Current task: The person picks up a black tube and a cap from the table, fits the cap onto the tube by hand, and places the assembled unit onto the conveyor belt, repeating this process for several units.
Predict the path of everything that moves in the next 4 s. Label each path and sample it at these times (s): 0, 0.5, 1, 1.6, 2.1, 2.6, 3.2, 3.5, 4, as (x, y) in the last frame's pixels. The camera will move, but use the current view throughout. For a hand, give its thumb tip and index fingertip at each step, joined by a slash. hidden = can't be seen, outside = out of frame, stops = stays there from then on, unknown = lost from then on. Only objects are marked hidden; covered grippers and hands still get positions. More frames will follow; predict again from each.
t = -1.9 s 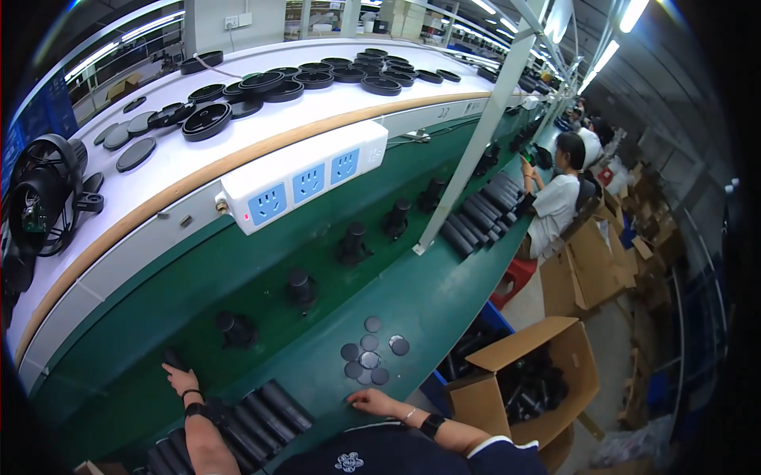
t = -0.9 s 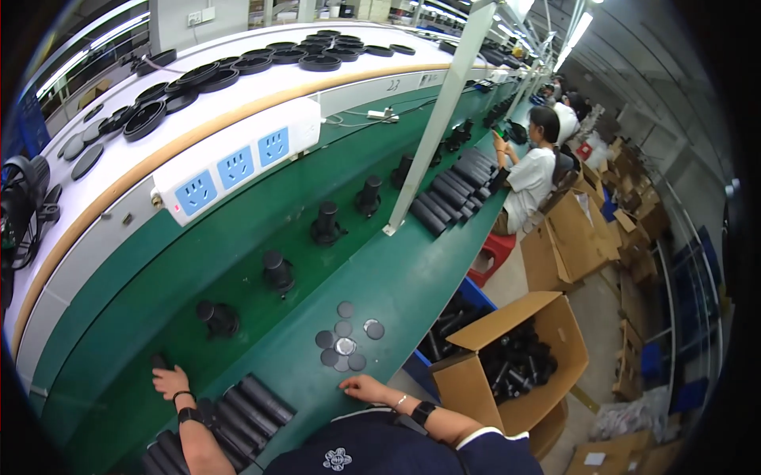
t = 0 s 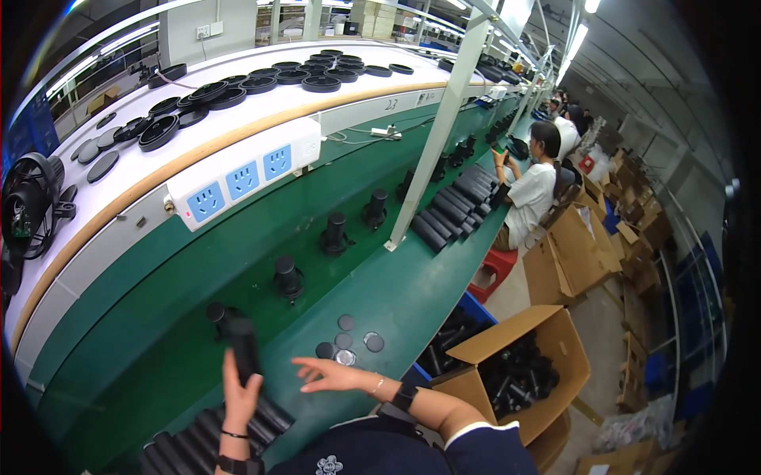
black plastic tube: (244, 350) (356, 316) (418, 266) (410, 243) (419, 242) stops
black plastic tube: hidden hidden hidden hidden (270, 409) (285, 416) (274, 413) (318, 408) (388, 417)
left hand: (258, 378)/(230, 350) (323, 395)/(313, 373) (295, 406)/(292, 401) (299, 421)/(295, 417) (256, 388)/(246, 384) (297, 414)/(271, 397) (288, 408)/(263, 400) (330, 405)/(314, 389) (401, 421)/(387, 403)
right hand: (303, 387)/(294, 368) (355, 337)/(362, 320) (413, 273)/(427, 266) (413, 256)/(422, 244) (379, 315)/(375, 313) (340, 377)/(326, 364) (387, 387)/(385, 381) (458, 430)/(459, 427) (506, 417)/(507, 415)

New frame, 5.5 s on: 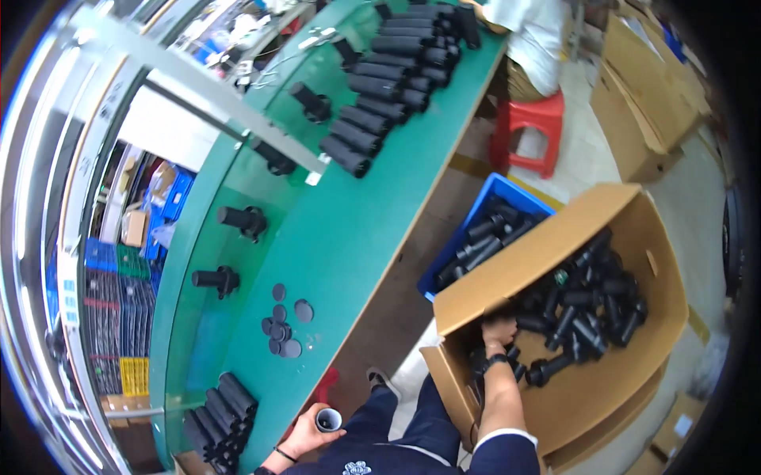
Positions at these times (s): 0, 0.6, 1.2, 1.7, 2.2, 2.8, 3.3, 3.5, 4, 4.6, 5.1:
black plastic tube: (325, 422) (243, 381) (239, 376) stops
black fan housing with handle: hidden hidden (252, 347) (212, 344) (194, 344) (162, 348) (189, 323) (194, 309) (183, 304) stops
black fan housing with handle: hidden (549, 359) (250, 365) (208, 357) (151, 371) (136, 362) (224, 321) (231, 326) (196, 332) (150, 355) (167, 353)
left hand: (346, 433)/(331, 410) (246, 374)/(232, 374) (248, 375)/(230, 366) (225, 380)/(209, 368) (195, 355)/(212, 341) (172, 361)/(180, 344) (201, 327)/(186, 323) (209, 308)/(190, 300) (196, 305)/(177, 297) (166, 365)/(173, 355) (187, 346)/(178, 350)
right hand: (484, 325)/(495, 325) (565, 359)/(568, 350) (277, 350)/(281, 348) (222, 340)/(230, 328) (180, 333)/(178, 347) (166, 325)/(159, 341) (245, 283)/(242, 290) (261, 290)/(254, 298) (230, 299)/(223, 306) (191, 338)/(192, 329) (247, 320)/(247, 323)

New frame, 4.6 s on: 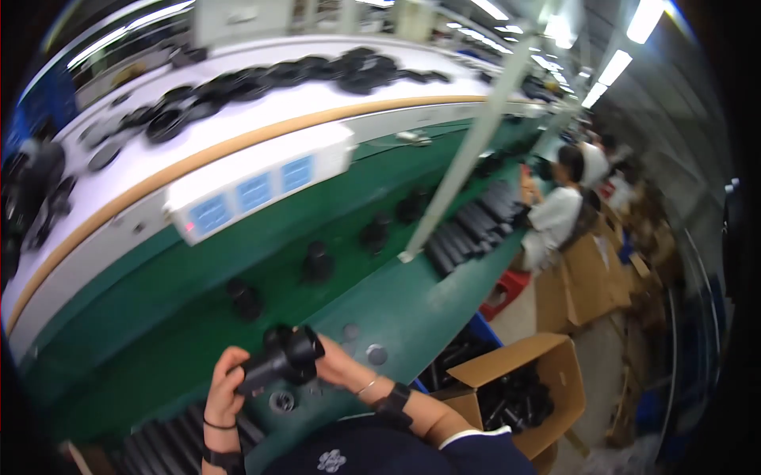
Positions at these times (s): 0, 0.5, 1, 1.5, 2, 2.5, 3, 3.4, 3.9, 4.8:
black plastic tube: (283, 401) (283, 401) (283, 401) (284, 394) (313, 398) (303, 404) (292, 402) (302, 406) (305, 404) (299, 396)
black fan housing with handle: (281, 359) (183, 339) (206, 332) stops
round black cap: hidden (355, 359) (355, 359) (338, 360) (317, 361) (307, 374) (337, 363) (332, 362) (323, 369) (322, 385)
left hand: (242, 370)/(247, 357) (192, 334)/(172, 331) (215, 354)/(199, 327) (300, 401)/(284, 380) (323, 409)/(318, 376) (315, 416)/(311, 385) (312, 409)/(300, 381) (319, 415)/(314, 384) (321, 410)/(317, 380) (325, 402)/(314, 378)
right hand: (298, 347)/(288, 335) (351, 347)/(347, 350) (357, 362)/(352, 352) (343, 368)/(341, 349) (310, 355)/(310, 358) (321, 375)/(298, 365) (347, 368)/(321, 351) (338, 378)/(324, 349) (333, 367)/(307, 352) (350, 408)/(317, 387)

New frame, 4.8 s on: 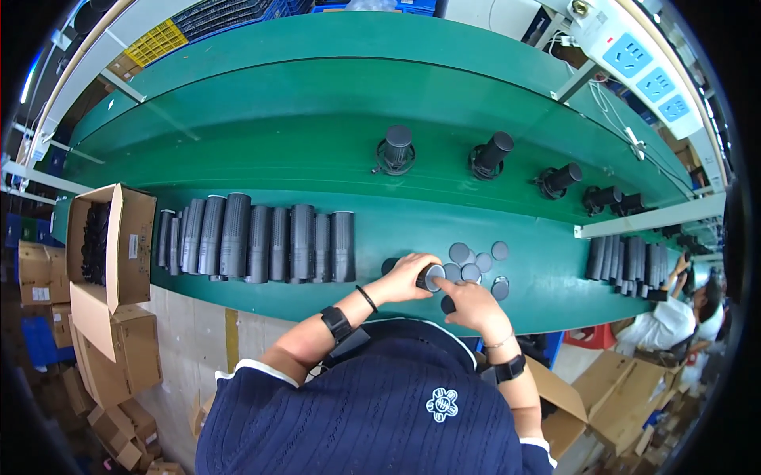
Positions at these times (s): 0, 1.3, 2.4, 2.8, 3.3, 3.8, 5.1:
black plastic tube: (414, 273) (419, 276) (411, 278) (403, 276) (400, 277) (403, 266) (603, 282)
round black cap: (435, 277) (441, 277) (420, 278) (412, 277) (409, 278) (412, 265) (622, 265)
left hand: (430, 295)/(441, 266) (444, 295)/(445, 267) (430, 296)/(434, 259) (419, 293)/(426, 254) (418, 293)/(422, 252) (419, 272)/(420, 240) (422, 267)/(427, 270)
right hand: (450, 319)/(440, 278) (438, 298)/(441, 270) (428, 274)/(419, 265) (417, 273)/(408, 264) (419, 273)/(408, 262) (426, 260)/(413, 255) (594, 291)/(604, 291)

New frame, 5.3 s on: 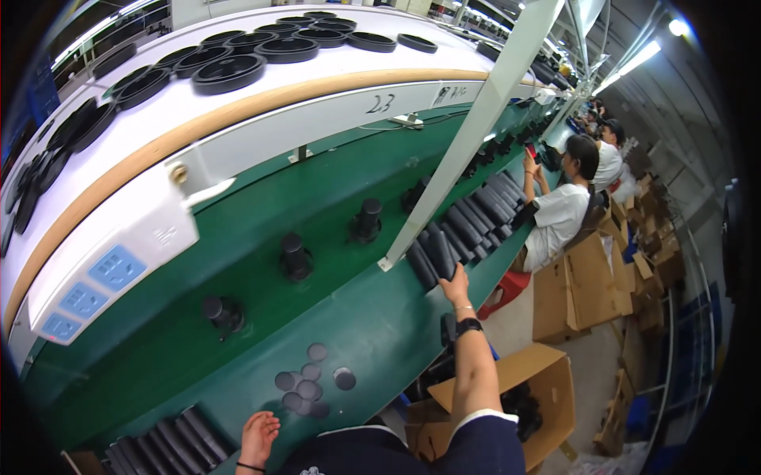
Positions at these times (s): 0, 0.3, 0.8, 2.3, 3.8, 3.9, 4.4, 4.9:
black plastic tube: (442, 256) (440, 243) (461, 255) (465, 296) (486, 226) (491, 228) (492, 241) (471, 245)
round black cap: (436, 235) (433, 223) (462, 232) (478, 273) (496, 205) (505, 210) (507, 226) (471, 224)
left hand: (262, 416)/(269, 415) (261, 423)/(267, 422) (264, 417)/(269, 417) (271, 417)/(277, 416) (297, 403)/(303, 401) stops
right hand: (439, 280)/(457, 262) (441, 266)/(455, 245) (453, 274)/(471, 266) (461, 305)/(459, 305) (484, 236)/(481, 237) (487, 237)/(485, 238) (484, 246)/(484, 245) (465, 262)/(477, 249)

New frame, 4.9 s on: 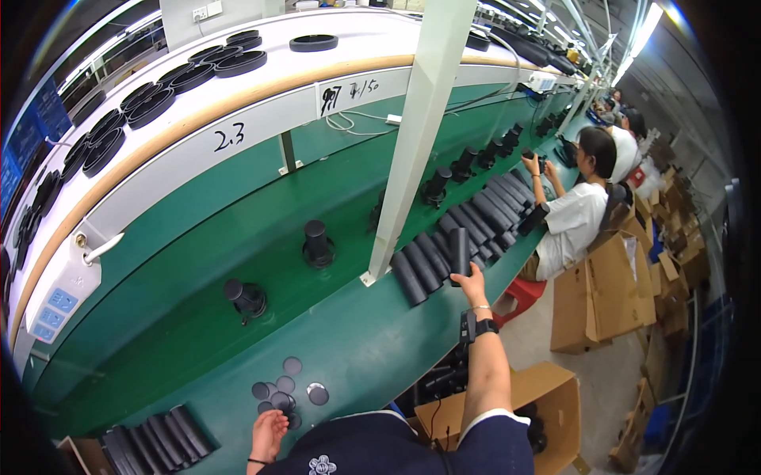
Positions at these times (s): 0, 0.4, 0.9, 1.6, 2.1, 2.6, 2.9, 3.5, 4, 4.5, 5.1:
black plastic tube: (408, 279) (408, 279) (408, 279) (408, 279) (408, 279) (408, 279) (395, 282) (338, 358) (198, 403) (148, 363) (150, 357)
black plastic tube: (460, 255) (438, 246) (441, 266) (195, 342) (203, 325) stops
black plastic tube: (422, 267) (422, 267) (422, 267) (422, 267) (422, 267) (409, 263) (414, 270) (356, 340) (215, 368) (186, 336) (197, 337)
round black cap: (459, 232) (427, 228) (431, 242) (179, 326) (192, 308) stops
left hand: (273, 413)/(279, 412) (272, 418)/(277, 417) (273, 413)/(278, 411) (225, 345)/(213, 340) (226, 331)/(201, 331) (230, 397)/(227, 391) (257, 386)/(258, 382) (328, 394)/(330, 385) (208, 405)/(211, 397) (164, 373)/(149, 369) (174, 366)/(151, 356)
right hand: (453, 274)/(468, 259) (439, 268)/(453, 248) (453, 283)/(453, 276) (354, 394)/(349, 390) (408, 346)/(412, 336) (398, 291)/(419, 261) (395, 303)/(410, 282) (343, 385)/(357, 365) (239, 396)/(228, 393) (198, 367)/(190, 358) (294, 404)/(293, 400)

